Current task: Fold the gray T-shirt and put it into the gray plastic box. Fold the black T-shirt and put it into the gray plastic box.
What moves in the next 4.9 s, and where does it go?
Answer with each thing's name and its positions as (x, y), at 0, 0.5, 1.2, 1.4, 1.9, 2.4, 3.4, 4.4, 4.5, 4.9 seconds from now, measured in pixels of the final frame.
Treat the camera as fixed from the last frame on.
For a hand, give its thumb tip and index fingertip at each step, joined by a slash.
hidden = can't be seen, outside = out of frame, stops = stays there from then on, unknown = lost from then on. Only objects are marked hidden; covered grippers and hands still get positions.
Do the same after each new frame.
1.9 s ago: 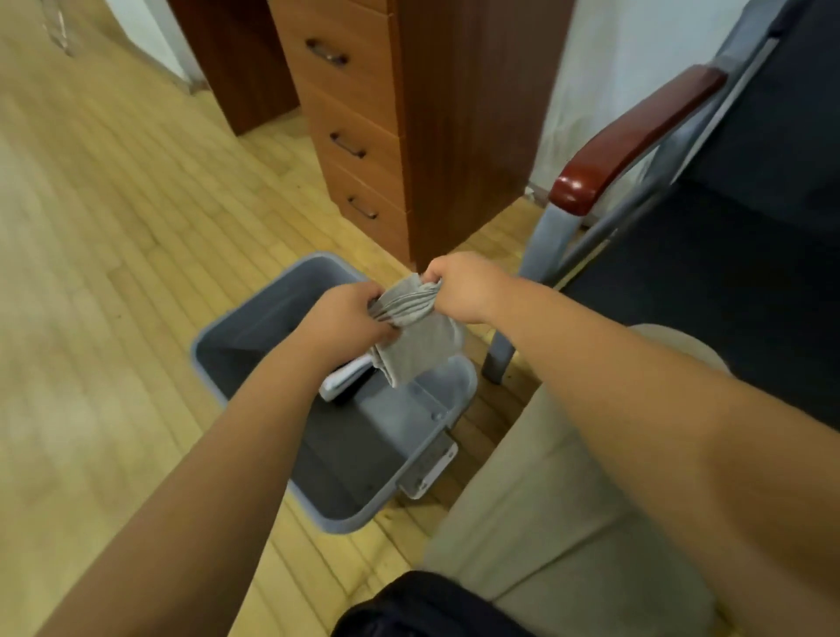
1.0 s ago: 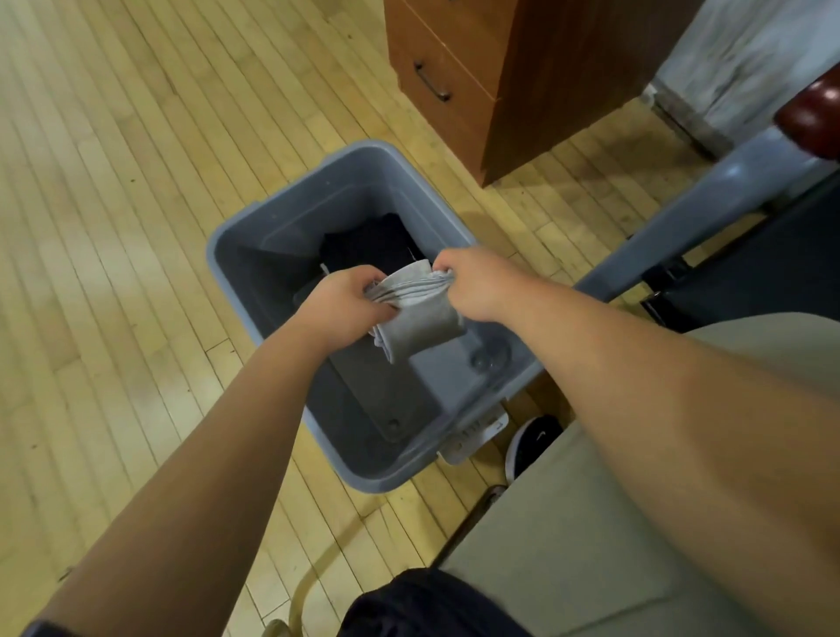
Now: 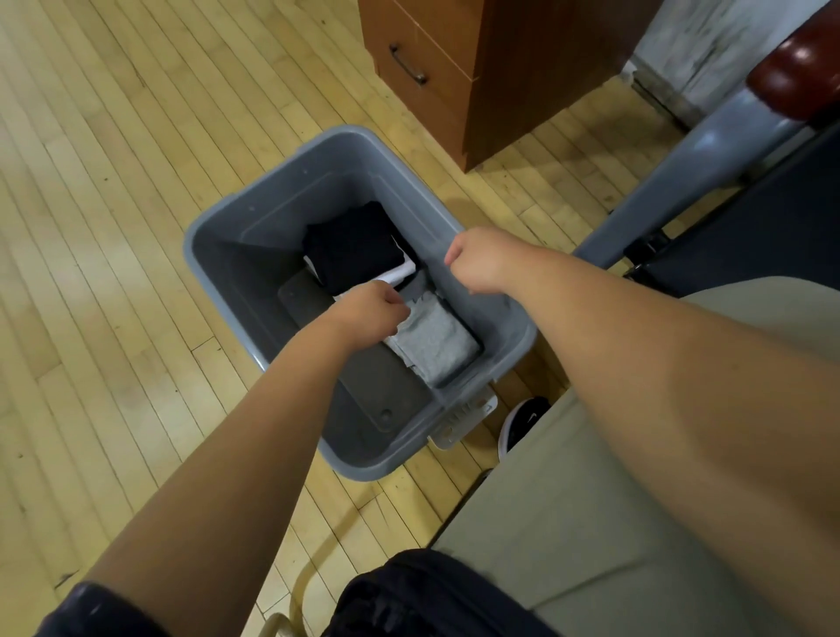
left hand: (400, 312)/(396, 319) (484, 278)/(486, 284) (749, 300)/(736, 311) outside outside outside outside outside outside outside
right hand: (471, 273)/(459, 273) (523, 256)/(511, 266) (829, 210)/(780, 233) outside outside outside outside outside outside unknown

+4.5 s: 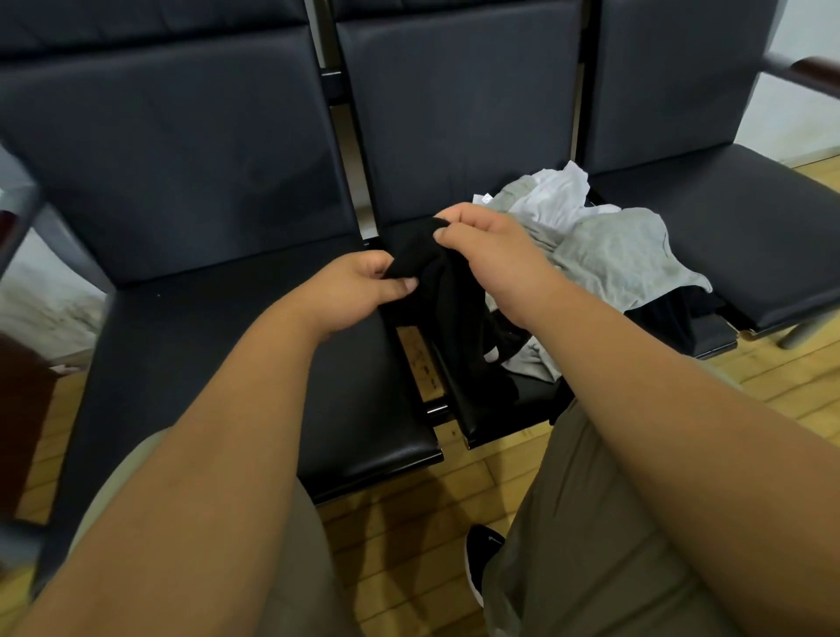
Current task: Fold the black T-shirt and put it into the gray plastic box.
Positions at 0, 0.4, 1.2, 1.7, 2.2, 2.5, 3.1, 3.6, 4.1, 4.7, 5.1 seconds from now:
black T-shirt: (450, 305) (388, 364) (213, 467) (223, 472) (240, 458) (246, 462) (263, 420) (259, 411) (279, 410) (310, 407) (292, 385)
left hand: (415, 284)/(418, 280) (357, 343)/(359, 307) (117, 347)/(143, 332) (191, 342)/(209, 310) (216, 301)/(213, 296) (216, 301)/(206, 270) (173, 281)/(176, 280) (215, 302)/(205, 290) (190, 318)/(179, 315) (274, 365)/(271, 351) (204, 354)/(192, 359)
right hand: (440, 237)/(426, 236) (445, 185)/(440, 209) (301, 317)/(312, 292) (208, 374)/(226, 330) (262, 335)/(242, 334) (217, 385)/(241, 354) (272, 321)/(257, 326) (300, 291)/(289, 315) (307, 297)/(311, 298) (356, 247)/(369, 274) (385, 258)/(377, 261)

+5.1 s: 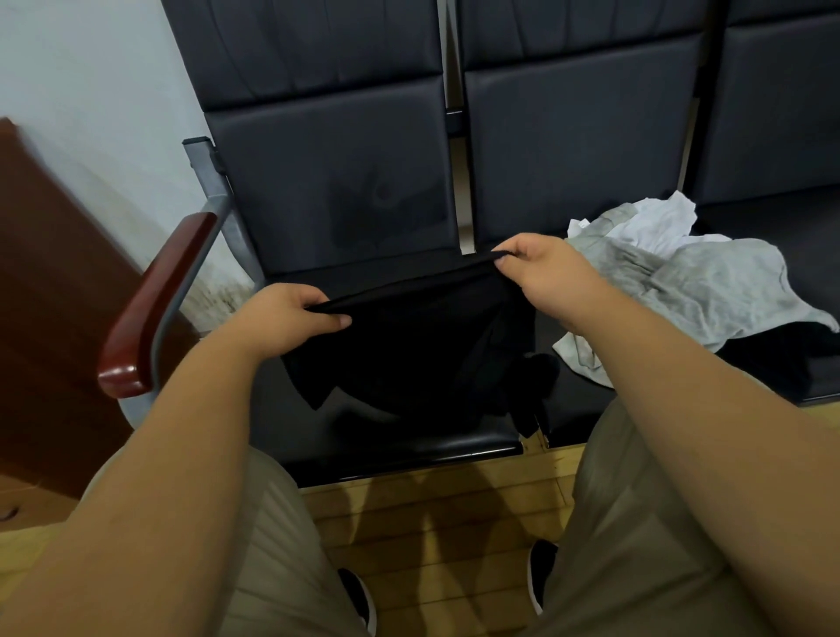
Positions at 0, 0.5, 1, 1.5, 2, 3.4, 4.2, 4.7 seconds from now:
black T-shirt: (423, 344) (423, 351) (420, 361) (371, 253) (316, 201) (386, 358) (415, 417) (391, 424)
left hand: (350, 321)/(339, 324) (340, 279)/(340, 292) (347, 283)/(343, 297) outside unknown
right hand: (497, 260)/(488, 263) (540, 312)/(533, 324) (500, 297)/(498, 302) outside outside (479, 200)/(479, 209) (455, 359)/(457, 369) (449, 304)/(441, 311)

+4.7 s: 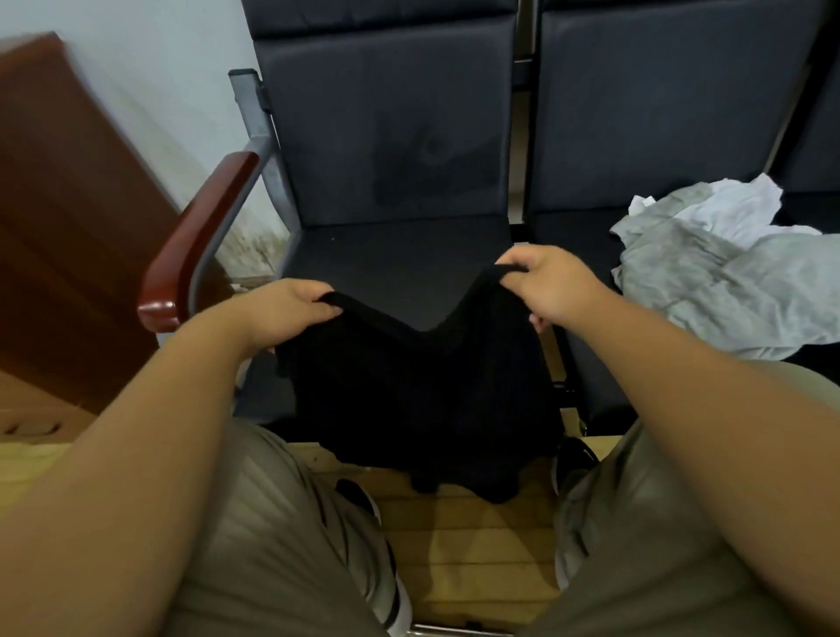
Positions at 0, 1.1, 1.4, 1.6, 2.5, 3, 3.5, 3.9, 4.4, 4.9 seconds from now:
black T-shirt: (427, 391) (405, 356) (406, 359) (407, 362) (410, 358) (402, 358) (398, 350) (403, 343) stops
left hand: (342, 310)/(346, 321) (322, 267)/(307, 269) (329, 273)/(309, 275) (313, 271)/(296, 268) (376, 289)/(362, 263) (350, 318)/(321, 289) (351, 293)/(328, 267) (351, 272)/(330, 250) (338, 305)/(314, 275) (322, 275)/(302, 256)
right hand: (501, 273)/(491, 280) (492, 237)/(501, 243) (497, 247)/(508, 253) (506, 250)/(516, 257) (426, 288)/(436, 261) (435, 312)/(459, 281) (433, 288)/(454, 258) (437, 269)/(457, 243) (422, 293)/(443, 260) (412, 283)/(434, 257)

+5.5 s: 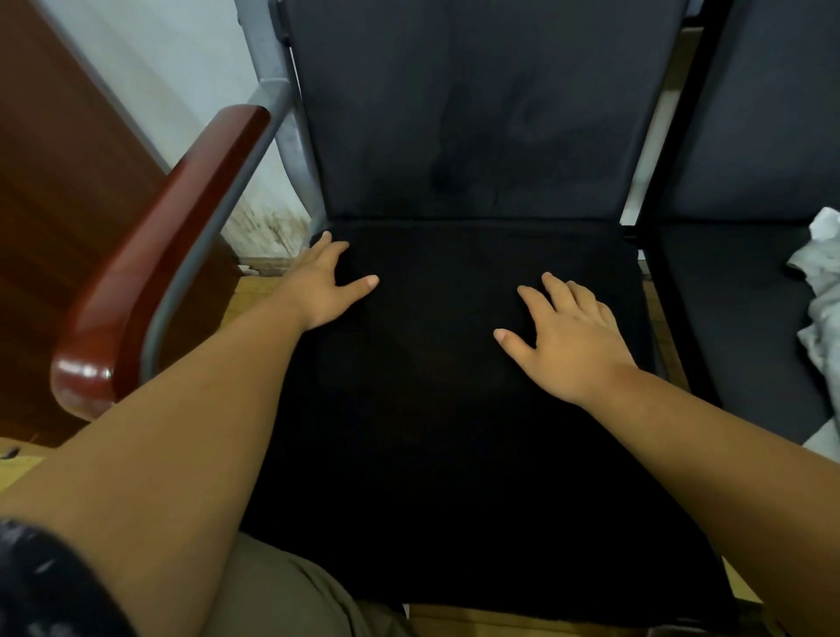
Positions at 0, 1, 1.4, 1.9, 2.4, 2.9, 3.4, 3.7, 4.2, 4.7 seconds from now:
black T-shirt: (466, 414) (473, 425) (474, 464) (496, 511) (494, 503) (481, 512) (469, 456) (476, 457) (476, 479) (477, 499)
left hand: (375, 278)/(347, 242) (390, 351)/(367, 298) (323, 425)/(292, 416) (270, 523)/(247, 514) (244, 538)/(243, 544) (361, 620)/(357, 626) (389, 611)/(365, 588) outside/(375, 619) outside outside
right hand: (497, 326)/(524, 281) (519, 341)/(555, 296) (565, 414)/(588, 364) (705, 602)/(724, 572) (713, 585)/(721, 573) (594, 601)/(597, 619) outside/(574, 604) outside/(567, 622) outside outside

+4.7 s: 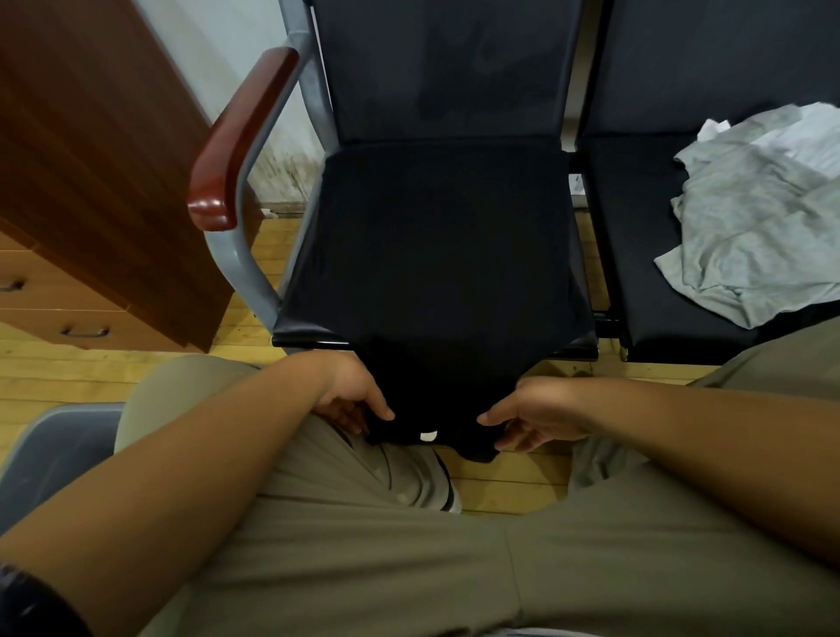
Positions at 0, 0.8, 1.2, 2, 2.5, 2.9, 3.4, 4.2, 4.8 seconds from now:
black T-shirt: (440, 278) (444, 242) (446, 213) (462, 196) (462, 196) (462, 196) (462, 196) (466, 196) (459, 193)
left hand: (386, 424)/(390, 405) (384, 249)/(372, 240) (388, 154)/(398, 163) (394, 145)/(398, 162) (463, 203)/(457, 211) (460, 206)/(455, 214) (460, 211)/(453, 217) (463, 211)/(455, 217) (447, 205)/(442, 210)
right hand: (480, 427)/(478, 415) (505, 246)/(501, 242) (501, 151)/(494, 155) (500, 143)/(500, 164) (527, 218)/(525, 210) (553, 194)/(554, 196) (544, 207)/(556, 211) (558, 242)/(565, 246) (546, 213)/(564, 215)

